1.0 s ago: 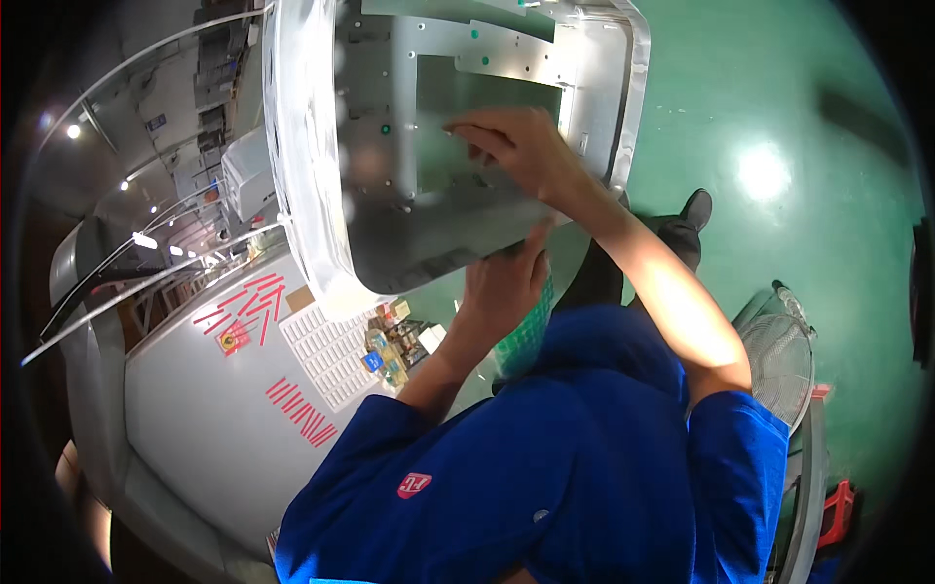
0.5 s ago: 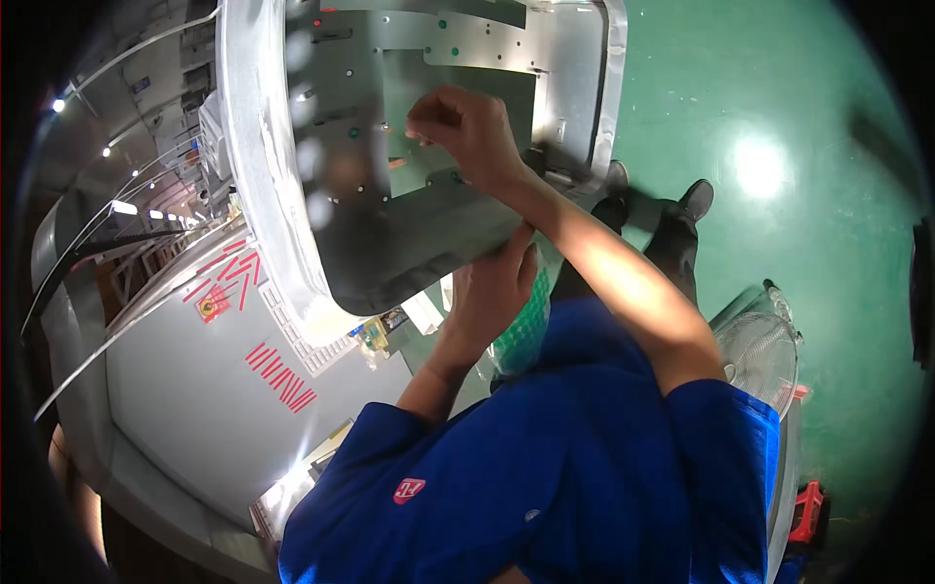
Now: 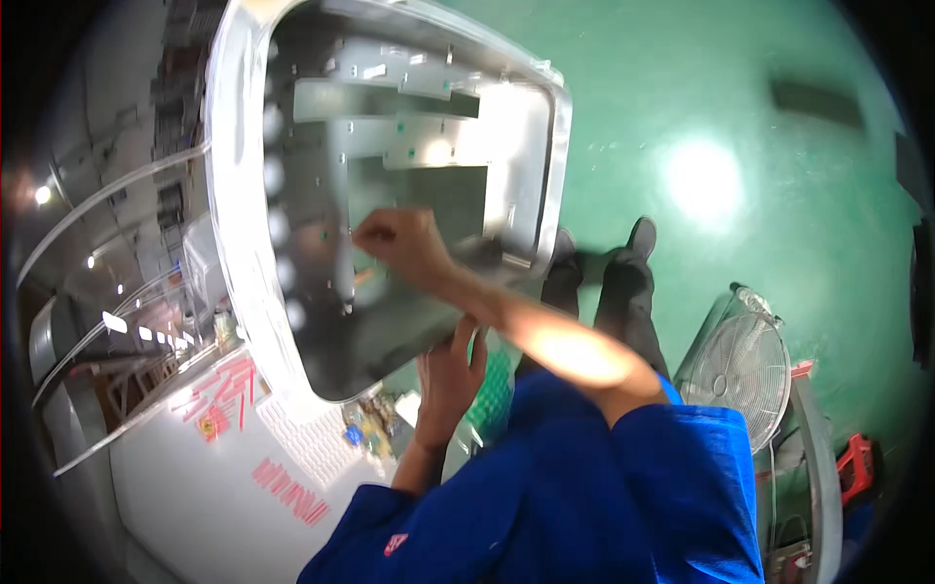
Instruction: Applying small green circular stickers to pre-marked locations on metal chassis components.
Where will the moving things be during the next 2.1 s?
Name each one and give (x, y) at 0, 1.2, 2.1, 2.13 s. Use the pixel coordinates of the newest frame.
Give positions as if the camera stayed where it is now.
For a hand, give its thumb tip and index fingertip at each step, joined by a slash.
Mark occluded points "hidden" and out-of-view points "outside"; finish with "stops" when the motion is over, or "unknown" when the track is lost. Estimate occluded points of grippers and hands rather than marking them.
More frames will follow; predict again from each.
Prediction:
perforated silver metal chassis: (387, 193) (432, 117) (723, 115) (743, 130)
sheet of green circular stickers: (489, 397) hidden (436, 405) (422, 407)
left hand: (480, 335)/(474, 315) (507, 392)/(521, 355) (415, 364)/(420, 364) (396, 368)/(401, 368)
right hand: (360, 244)/(360, 235) (545, 142)/(521, 139) (627, 202)/(621, 197) (623, 218)/(619, 214)

